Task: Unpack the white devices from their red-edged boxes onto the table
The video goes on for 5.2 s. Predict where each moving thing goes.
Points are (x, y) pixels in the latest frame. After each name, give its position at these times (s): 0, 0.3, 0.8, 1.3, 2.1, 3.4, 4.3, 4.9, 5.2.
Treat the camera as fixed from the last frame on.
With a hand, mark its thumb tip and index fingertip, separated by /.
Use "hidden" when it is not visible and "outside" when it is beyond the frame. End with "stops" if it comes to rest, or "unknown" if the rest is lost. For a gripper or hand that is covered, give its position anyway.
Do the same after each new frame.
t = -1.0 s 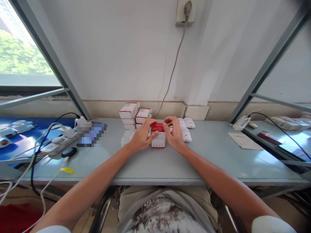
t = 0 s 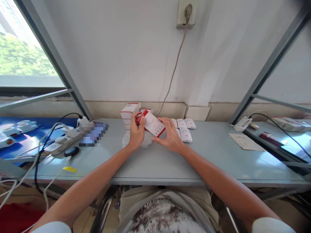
white box with red edges: (153, 124) (154, 123) (203, 106) (203, 116) (202, 121) (204, 124) stops
white rounded device: (186, 135) (186, 135) (186, 135) (186, 135) (186, 135) (187, 136) (181, 129) (177, 124) (173, 127)
translucent plastic sleeve: hidden hidden hidden hidden hidden (143, 139) (153, 135) stops
left hand: (143, 116)/(142, 114) (144, 117)/(143, 115) (154, 127)/(154, 127) (153, 132)/(148, 136) (153, 134)/(148, 138) (149, 139)/(149, 140) (156, 131)/(156, 131) stops
right hand: (152, 138)/(157, 119) (156, 135)/(158, 118) (202, 111)/(208, 103) (203, 119)/(208, 114) (201, 122)/(205, 121) (184, 133)/(189, 132) unknown

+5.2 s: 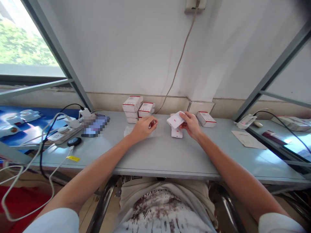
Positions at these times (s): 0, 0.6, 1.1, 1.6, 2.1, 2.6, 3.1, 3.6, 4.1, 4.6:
white rounded device: (176, 120) (170, 121) (168, 121) (169, 119) (165, 118) (156, 129) (160, 129) (162, 128) (162, 127) (161, 126)
translucent plastic sleeve: (154, 127) (156, 128) (157, 125) (158, 124) (160, 123) (155, 131) (161, 128) (164, 126) (164, 125) (162, 124)
left hand: (156, 124)/(156, 124) (158, 124)/(159, 124) (160, 125)/(160, 126) (165, 129)/(164, 118) (164, 121)/(162, 118) (159, 115)/(165, 128) (160, 116)/(169, 132) (163, 120)/(168, 132) (164, 122)/(168, 129) (168, 132)/(165, 130)
right hand: (179, 113)/(179, 116) (172, 117)/(175, 115) (170, 120)/(173, 114) (172, 117)/(176, 115) (170, 119)/(172, 114) (164, 128)/(164, 125) (174, 118)/(175, 124) (176, 114)/(174, 119) (170, 119)/(170, 117) (169, 119)/(171, 119)

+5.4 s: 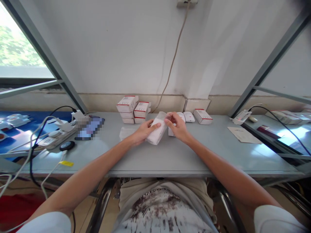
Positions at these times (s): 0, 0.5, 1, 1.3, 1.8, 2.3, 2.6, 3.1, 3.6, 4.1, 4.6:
white box with red edges: (127, 104) (127, 104) (127, 104) (127, 104) (127, 104) (127, 104) (127, 104) (127, 104) (128, 103) (144, 104) (150, 116)
white rounded device: (156, 131) (153, 130) (154, 128) (159, 123) (162, 122) (169, 116) (173, 113) stops
translucent plastic sleeve: (157, 128) (155, 128) (156, 125) (161, 120) (165, 119) (172, 116) (175, 113) stops
left hand: (162, 122)/(160, 124) (158, 121)/(161, 128) (153, 114)/(164, 125) (156, 116)/(164, 127) (163, 131)/(161, 116) (150, 121)/(149, 119) (147, 129)/(144, 128) (148, 122)/(149, 119) (134, 106)/(116, 98) (139, 115)/(135, 100) (143, 120)/(146, 107)
right hand: (165, 119)/(166, 119) (169, 115)/(170, 120) (173, 113)/(172, 118) (177, 110)/(176, 114) (166, 120)/(166, 123) (179, 108)/(178, 118) (184, 106)/(182, 115) stops

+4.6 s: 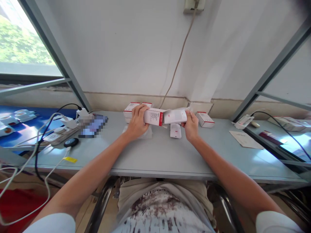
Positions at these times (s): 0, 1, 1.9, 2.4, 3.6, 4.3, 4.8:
white box with red edges: (153, 116) (160, 119) (162, 127) (163, 129) (163, 134) stops
left hand: (146, 120)/(150, 108) (161, 127)/(156, 112) (165, 126)/(158, 111) (166, 127)/(159, 115) (163, 124)/(162, 118) (164, 127)/(164, 120) (164, 126)/(162, 115)
right hand: (186, 109)/(183, 116) (167, 122)/(167, 118) (174, 117)/(171, 111) (173, 117)/(176, 114) (171, 120)/(174, 110) (171, 119)/(172, 115) (171, 119)/(171, 120)

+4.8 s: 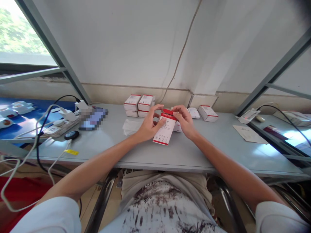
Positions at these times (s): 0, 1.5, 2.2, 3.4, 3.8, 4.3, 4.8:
white box with red edges: (165, 129) (161, 120) (159, 114) (164, 110) (165, 111) (169, 110) (173, 107)
right hand: (174, 111)/(173, 113) (162, 127)/(167, 104) (158, 131)/(165, 105) (164, 123)/(165, 105) (165, 123)/(165, 106) (169, 120)/(169, 104) (173, 115)/(175, 101)

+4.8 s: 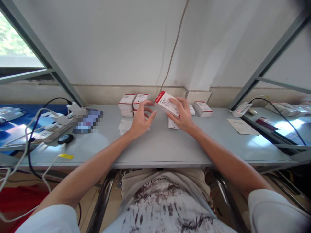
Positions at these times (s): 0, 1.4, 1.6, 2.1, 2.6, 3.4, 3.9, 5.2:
white box with red edges: (168, 104) (215, 107) (214, 108) (214, 109) (213, 109) (215, 109) stops
left hand: (156, 112)/(152, 104) (152, 114)/(152, 114) (152, 115)/(152, 114) (152, 116)/(151, 117) (151, 117)/(150, 118) (149, 119)/(147, 119) (146, 120)/(146, 122) (154, 118)/(153, 121)
right hand: (169, 113)/(170, 99) (212, 106)/(213, 104) (212, 106)/(212, 104) (210, 106)/(212, 105) (208, 106)/(212, 105) (208, 106)/(210, 104) (197, 101)/(196, 99) (171, 122)/(174, 118)

